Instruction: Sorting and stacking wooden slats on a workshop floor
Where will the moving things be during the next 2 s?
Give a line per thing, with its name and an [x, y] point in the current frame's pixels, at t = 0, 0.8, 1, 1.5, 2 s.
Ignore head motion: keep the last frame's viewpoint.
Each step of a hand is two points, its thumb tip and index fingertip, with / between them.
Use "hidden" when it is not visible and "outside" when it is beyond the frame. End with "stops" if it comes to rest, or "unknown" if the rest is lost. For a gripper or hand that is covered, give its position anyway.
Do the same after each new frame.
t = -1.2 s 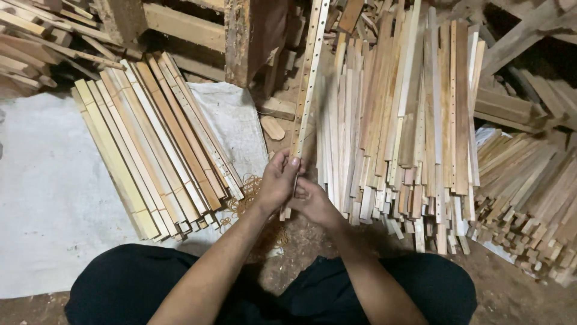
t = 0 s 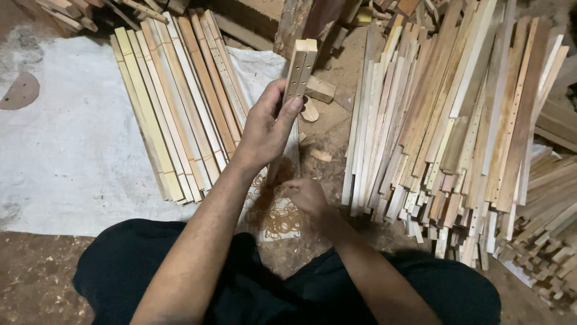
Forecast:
pair of wooden slats with drilled holes: [288, 117] [297, 130] [296, 133] [310, 122] [318, 134]
thin rubber band: hidden [317, 113] [320, 106] [309, 120] [341, 104]
left hand: [297, 102]/[301, 88] [302, 125]/[294, 84] [305, 126]/[316, 124] [320, 129]/[326, 121] [335, 137]/[335, 137]
right hand: [282, 193]/[279, 190] [322, 118]/[316, 118] [325, 123]/[322, 128] [301, 143]/[291, 142] [397, 64]/[379, 68]

